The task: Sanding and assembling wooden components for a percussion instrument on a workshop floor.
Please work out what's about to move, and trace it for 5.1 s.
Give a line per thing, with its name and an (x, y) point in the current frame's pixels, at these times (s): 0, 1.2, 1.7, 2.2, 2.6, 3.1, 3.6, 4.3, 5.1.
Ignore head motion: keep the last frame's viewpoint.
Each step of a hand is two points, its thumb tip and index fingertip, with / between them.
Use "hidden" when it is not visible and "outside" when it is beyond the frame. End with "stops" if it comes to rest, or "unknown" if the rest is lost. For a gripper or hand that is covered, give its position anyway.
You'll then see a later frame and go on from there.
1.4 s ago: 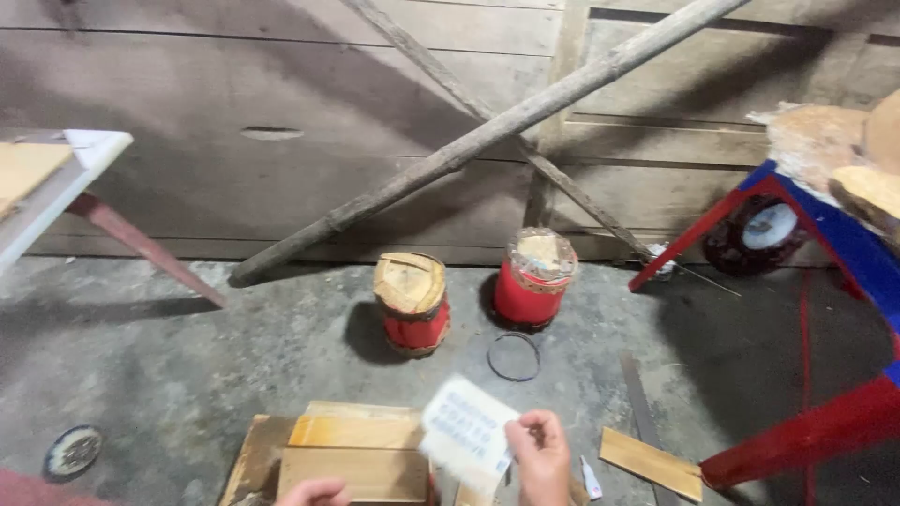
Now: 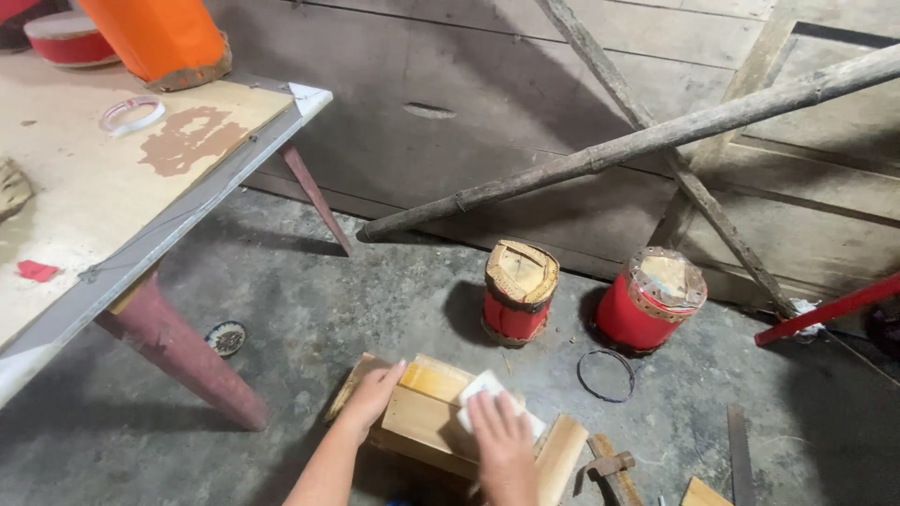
wooden slat drum shell: (433, 416) (459, 446) (483, 447) (503, 428) (494, 430) (502, 419) (500, 417) (490, 426) (477, 427)
sandpaper sheet with white printed back: (498, 405) (522, 422) (539, 429) (518, 442) (546, 430) (510, 437) (515, 443) (537, 437) (533, 449)
left hand: (399, 366)/(404, 385) (416, 417)/(432, 424) (450, 438)/(471, 428) (483, 476)/(496, 457) (488, 489)/(500, 470) (495, 479)/(505, 451) (492, 491)/(501, 465) (491, 505)/(493, 494) (473, 470)/(456, 441)
right hand: (481, 445)/(470, 399) (518, 454)/(510, 416) (526, 455)/(530, 423) (516, 471)/(513, 433) (550, 443)/(542, 422) (496, 471)/(496, 435) (510, 468)/(508, 435) (535, 482)/(522, 440) (537, 487)/(523, 446)

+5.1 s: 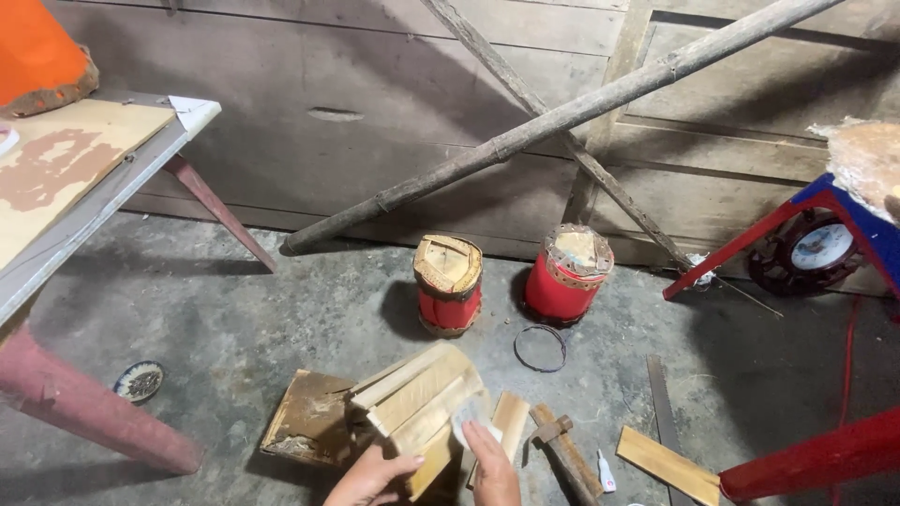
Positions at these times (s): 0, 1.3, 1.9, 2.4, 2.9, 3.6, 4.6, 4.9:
wooden slat drum shell: (418, 417) (447, 410) (444, 421) (439, 427) (454, 423) (440, 427) stops
sandpaper sheet with white printed back: (474, 427) (469, 402) (517, 388) (487, 388) (454, 404) (513, 394) (513, 385) (457, 405)
left hand: (416, 460)/(400, 436) (434, 450)/(445, 454) (449, 472)/(459, 434) (452, 478)/(452, 444) (436, 453)/(445, 463) (429, 461)/(441, 441) (434, 460)/(443, 448) (439, 461)/(447, 425)
right hand: (482, 463)/(465, 427) (449, 444)/(446, 412) (516, 425)/(511, 394) (483, 428)/(474, 401) (440, 452)/(434, 426) (507, 427)/(499, 400) (507, 429)/(500, 401) (451, 459)/(444, 432)

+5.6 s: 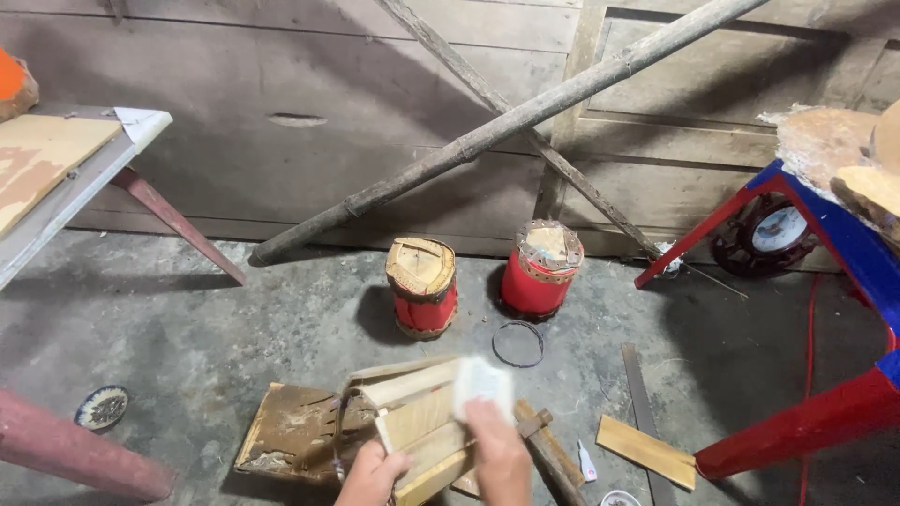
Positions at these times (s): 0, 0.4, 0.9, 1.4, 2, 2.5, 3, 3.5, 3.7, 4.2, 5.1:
wooden slat drum shell: (413, 426) (409, 422) (408, 424) (394, 424) (393, 418) (393, 419) (410, 424) (402, 419) (397, 422) (396, 431) (397, 433)
sandpaper sheet with white printed back: (484, 389) (486, 389) (475, 388) (473, 391) (412, 423) (500, 375) (483, 393) (460, 390) (467, 400) (461, 403) (458, 415)
left hand: (403, 463)/(413, 449) (394, 452)/(405, 439) (373, 434)/(386, 424) (352, 428)/(368, 416) (329, 423)/(349, 408) (334, 425)/(350, 406) (400, 463)/(410, 451) (424, 487)/(444, 445) (425, 488)/(437, 437) (408, 500)/(410, 500) (402, 439)/(392, 438)
right hand: (476, 437)/(470, 407) (485, 432)/(474, 404) (468, 433)/(464, 405) (467, 442)/(464, 411) (408, 458)/(402, 448) (498, 427)/(505, 406) (479, 435)/(472, 411) (459, 439)/(453, 411) (465, 438)/(460, 410) (462, 450)/(454, 422) (458, 458)/(448, 434)

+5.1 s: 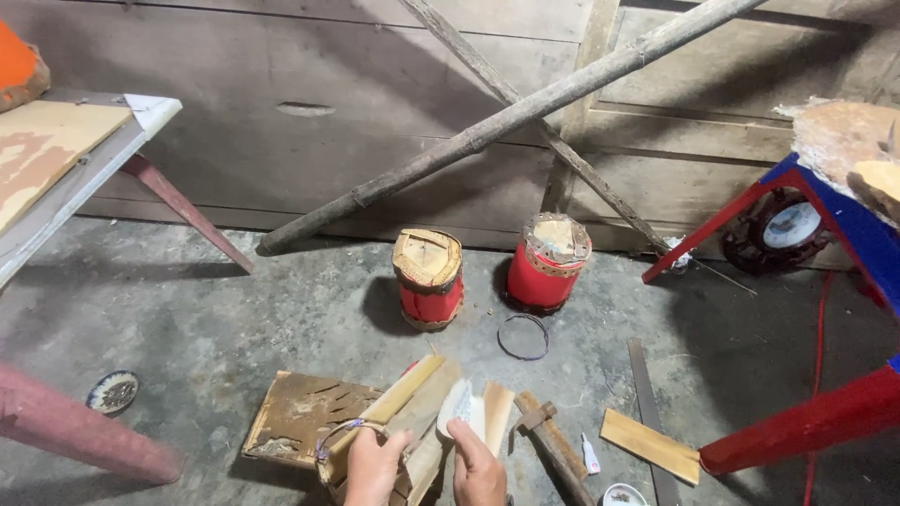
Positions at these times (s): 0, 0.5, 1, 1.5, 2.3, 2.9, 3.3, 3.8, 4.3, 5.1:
wooden slat drum shell: (399, 429) (397, 436) (400, 437) (412, 440) (417, 438) (411, 427) stops
sandpaper sheet with white printed back: (461, 412) (493, 389) (489, 401) (521, 389) (454, 400) (435, 395) (462, 385) (454, 411) (440, 418) (509, 419)
left hand: (404, 436)/(394, 434) (391, 439)/(388, 438) (402, 461)/(400, 427) (404, 467)/(406, 425) (422, 471)/(422, 420) (415, 458)/(419, 400) (407, 450)/(410, 396) (413, 446)/(407, 398) (402, 441)/(395, 397) (384, 441)/(379, 398)
right hand: (461, 455)/(451, 431) (497, 426)/(496, 400) (480, 440)/(477, 418) (517, 427)/(516, 402) (461, 450)/(450, 421) (458, 446)/(448, 419) (479, 428)/(472, 408) (445, 454)/(443, 414) (425, 462)/(419, 426) (519, 456)/(511, 420)

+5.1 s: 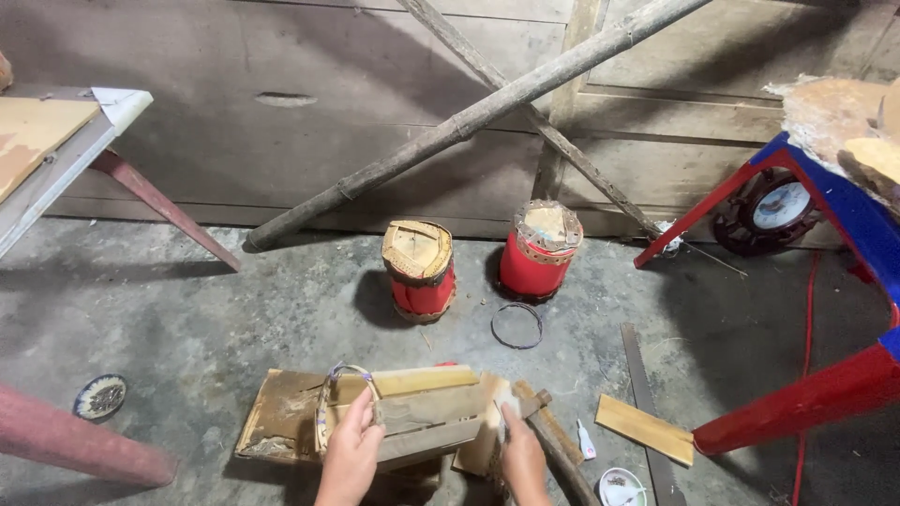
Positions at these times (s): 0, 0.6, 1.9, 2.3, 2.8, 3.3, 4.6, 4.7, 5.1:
sandpaper sheet with white printed back: (503, 408) hidden (460, 479) (460, 479) (520, 387) (427, 406) (475, 402) (486, 408) (488, 402)
left hand: (378, 434)/(371, 391) (387, 424)/(373, 390) (370, 417)/(372, 400) (368, 417)/(370, 401) (381, 423)/(380, 402) (392, 433)/(397, 411) stops
right hand: (514, 444)/(505, 409) (450, 457)/(432, 400) (515, 424)/(510, 426) (466, 469)/(457, 473) (531, 412)/(556, 377) (407, 451)/(396, 420) (465, 401)/(465, 423) (473, 406)/(471, 432) (473, 406)/(474, 431)

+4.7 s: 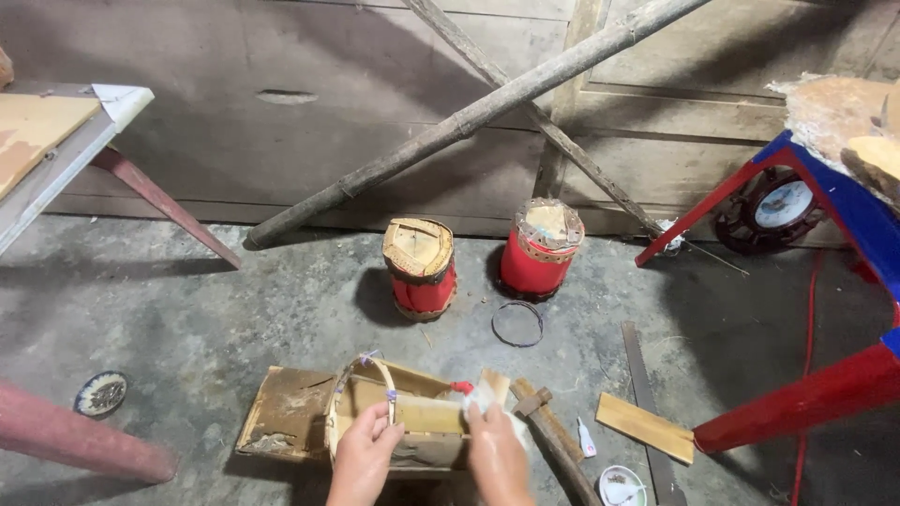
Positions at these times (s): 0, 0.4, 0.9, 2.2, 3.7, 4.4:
wooden slat drum shell: (408, 419) (405, 420) (410, 424) (397, 383) (364, 379) (353, 384)
sandpaper sheet with white printed back: (487, 409) (489, 403) (510, 410) (507, 442) (506, 437) (503, 446)
left hand: (397, 432)/(396, 409) (392, 431)/(391, 410) (370, 437)/(378, 415) (336, 372)/(349, 382) (319, 402)/(325, 409) (309, 414)/(308, 421)
right hand: (474, 408)/(472, 433) (474, 407)/(475, 432) (508, 423)/(499, 408) (459, 413)/(465, 400) (494, 498)/(493, 479) (463, 465)/(475, 447)

